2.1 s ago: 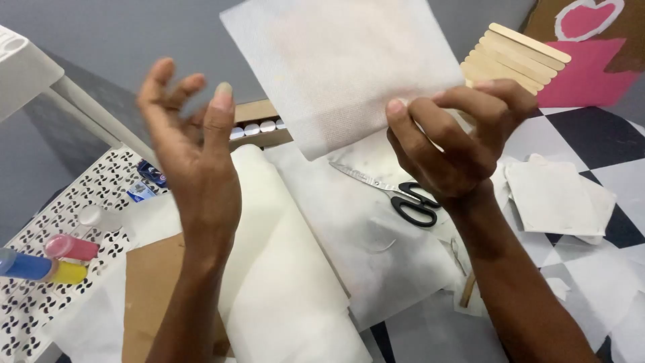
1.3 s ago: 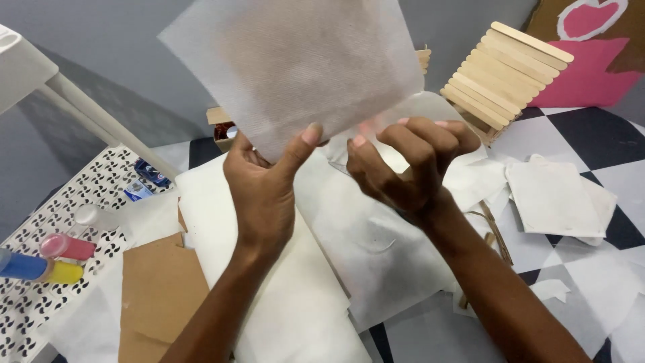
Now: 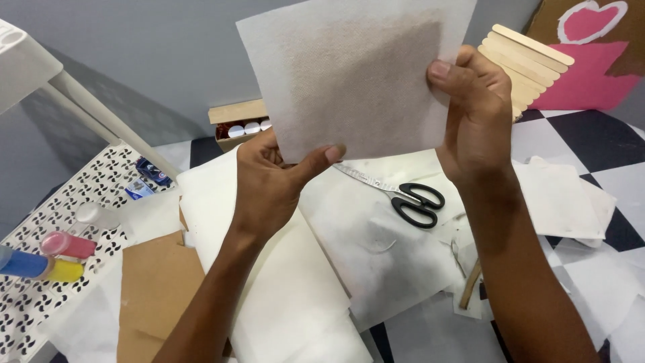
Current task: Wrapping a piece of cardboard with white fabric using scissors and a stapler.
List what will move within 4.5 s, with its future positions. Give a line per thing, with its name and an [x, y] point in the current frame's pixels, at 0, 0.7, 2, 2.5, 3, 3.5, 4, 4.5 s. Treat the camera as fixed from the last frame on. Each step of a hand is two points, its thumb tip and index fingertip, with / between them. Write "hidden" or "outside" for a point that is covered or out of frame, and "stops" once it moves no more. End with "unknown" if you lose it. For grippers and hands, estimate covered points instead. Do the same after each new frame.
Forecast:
cardboard square covered in white fabric: [355, 76] [317, 66] [314, 70] [302, 66] [286, 58] [277, 56] [272, 49] [123, 43]
black-handled scissors: [397, 195] [397, 195] [389, 194] [436, 200] [473, 207] [478, 213] stops
large folded white fabric sheet: [317, 237] [317, 237] [317, 237] [317, 237] [317, 237] [314, 237] [313, 240] [275, 268]
left hand: [339, 150]/[316, 164] [326, 135]/[310, 122] [322, 133]/[308, 118] [315, 128]/[299, 113] [296, 120]/[287, 115] [285, 115]/[276, 107] [283, 113]/[275, 103] [114, 119]/[45, 68]
right hand: [435, 68]/[445, 81] [416, 179]/[409, 181] [401, 214]/[410, 180] [457, 219]/[456, 194] [475, 182]/[483, 172] [429, 133]/[442, 106] [430, 103]/[429, 110] [277, 198]/[272, 184]

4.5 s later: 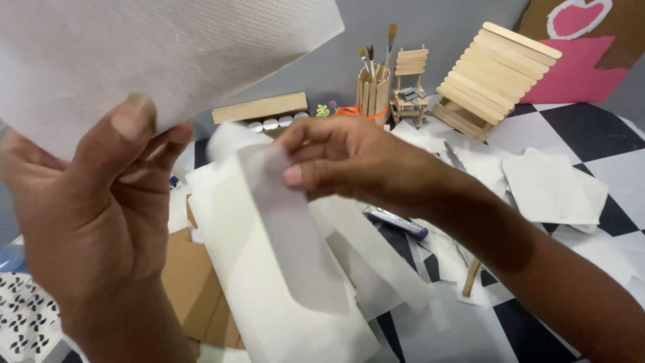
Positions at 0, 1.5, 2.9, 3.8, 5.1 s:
cardboard square covered in white fabric: [146, 40] [344, 78] [368, 91] [330, 81] [343, 94]
purple and silver stapler: [397, 222] [389, 194] [383, 180] [383, 187] [383, 187]
left hand: [140, 109]/[73, 64] [345, 142]/[332, 132] [357, 154]/[344, 145] [300, 133]/[259, 81] [345, 139]/[334, 108]
right hand: [290, 181]/[283, 171] [391, 211]/[390, 196] [384, 159]/[369, 176] [434, 110]/[429, 94] [362, 126]/[361, 118]

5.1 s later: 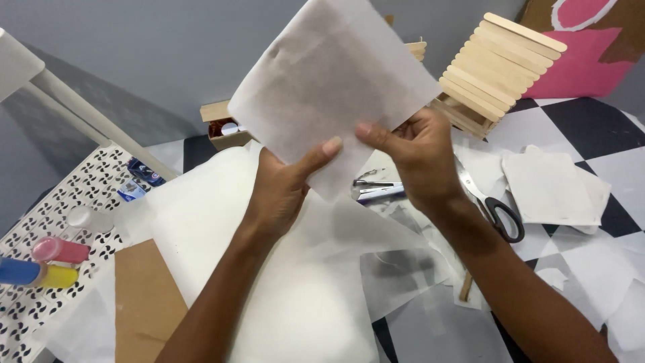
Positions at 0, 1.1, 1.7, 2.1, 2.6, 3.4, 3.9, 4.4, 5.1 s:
cardboard square covered in white fabric: [335, 91] [321, 87] [341, 73] [339, 77] [317, 73] [315, 78] [324, 84] [333, 89] [311, 84]
purple and silver stapler: [379, 192] [379, 192] [379, 192] [379, 192] [368, 186] [353, 170] [356, 166] [363, 168] [365, 189]
left hand: [336, 140]/[326, 104] [319, 135]/[317, 118] [339, 139]/[326, 116] [335, 139]/[314, 119] [316, 130]/[295, 116] [317, 134]/[298, 121] [327, 135]/[306, 121] [337, 141]/[316, 127] [296, 126]/[286, 117]
right hand: [355, 125]/[354, 116] [362, 135]/[368, 113] [355, 131]/[351, 110] [346, 134]/[340, 116] [365, 202]/[363, 188] [354, 148]/[336, 142] [357, 141]/[347, 148] [364, 153]/[357, 153] [360, 141]/[344, 142]

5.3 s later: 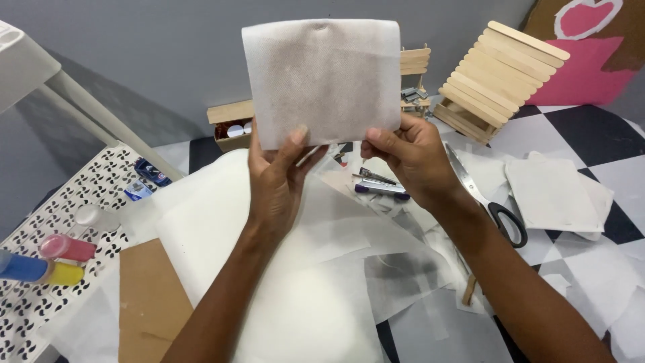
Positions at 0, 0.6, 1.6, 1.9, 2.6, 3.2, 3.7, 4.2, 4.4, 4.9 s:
cardboard square covered in white fabric: [322, 83] [294, 103] [267, 107] [270, 104] [277, 109] [285, 112] [286, 111] [298, 115] [288, 113] [295, 109]
black-handled scissors: [486, 204] [486, 204] [485, 197] [428, 168] [377, 185] [378, 181] [379, 179] [386, 171] [400, 166] [417, 182]
left hand: [308, 131]/[294, 113] [343, 143]/[342, 134] [317, 144]/[318, 140] [319, 144]/[318, 130] [321, 146]/[337, 159] [326, 147]/[350, 151] [330, 150]/[355, 150] [342, 154]/[368, 154] [337, 153]/[356, 153] [339, 162]/[338, 147]
right hand: [368, 132]/[364, 130] [355, 136]/[362, 110] [493, 219]/[496, 185] [419, 216]/[410, 172] [357, 229]/[364, 186] [358, 225]/[366, 191] [366, 229]/[364, 193] [368, 221]/[370, 186] [375, 201]/[392, 170] [432, 205]/[426, 182]

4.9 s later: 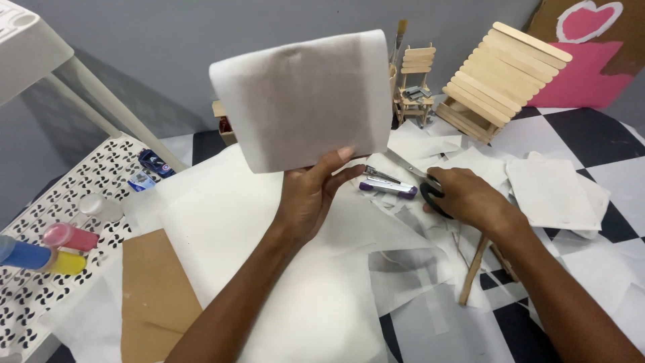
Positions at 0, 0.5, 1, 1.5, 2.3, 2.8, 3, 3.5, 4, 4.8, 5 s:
cardboard square covered in white fabric: [304, 103] [314, 106] [334, 96] [356, 94] [359, 96] [345, 99] [344, 98] [350, 92] [338, 90] [342, 95] [346, 95]
black-handled scissors: [421, 179] [419, 191] [463, 198] stops
left hand: [347, 157]/[346, 143] [352, 152]/[348, 144] [359, 153]/[358, 144] [361, 151]/[356, 139] [372, 158]/[358, 145] [377, 156]/[358, 143] [378, 156]/[362, 142] [375, 159]/[360, 140] [359, 159]/[347, 143] [361, 162]/[348, 149] [361, 162]/[350, 150]
right hand: [435, 202]/[429, 180] [420, 185]/[419, 180] [384, 154]/[383, 150] [386, 159]/[373, 149] [381, 163]/[385, 147] [377, 160]/[372, 156] [378, 156]/[370, 152] [376, 162]/[373, 160] [376, 193]/[384, 168] [395, 180]/[376, 174] [398, 177]/[378, 171]

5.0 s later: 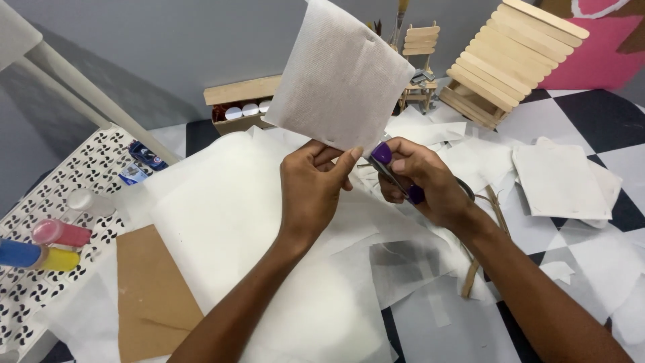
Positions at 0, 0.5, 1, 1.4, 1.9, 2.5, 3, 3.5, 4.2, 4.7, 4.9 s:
cardboard square covered in white fabric: [340, 81] [344, 83] [348, 85] [341, 88] [350, 91] [344, 79] [362, 89] [367, 98] [355, 98] [362, 90] [374, 85]
left hand: [356, 152]/[346, 139] [361, 154]/[352, 146] [366, 155]/[355, 147] [356, 143]/[359, 149] [357, 143]/[361, 157] [332, 129]/[341, 124] [347, 134]/[355, 126] [384, 157]/[376, 146] [367, 149]/[357, 149] [363, 148]/[353, 144] [367, 144]/[347, 118]
right hand: [395, 168]/[375, 161] [388, 158]/[369, 162] [387, 159]/[368, 160] [393, 156]/[373, 162] [391, 159]/[379, 165] [387, 183]/[392, 163] [399, 145]/[393, 143] [385, 153]/[382, 143] [410, 141]/[416, 133] [406, 144]/[397, 134] [406, 146]/[395, 133]

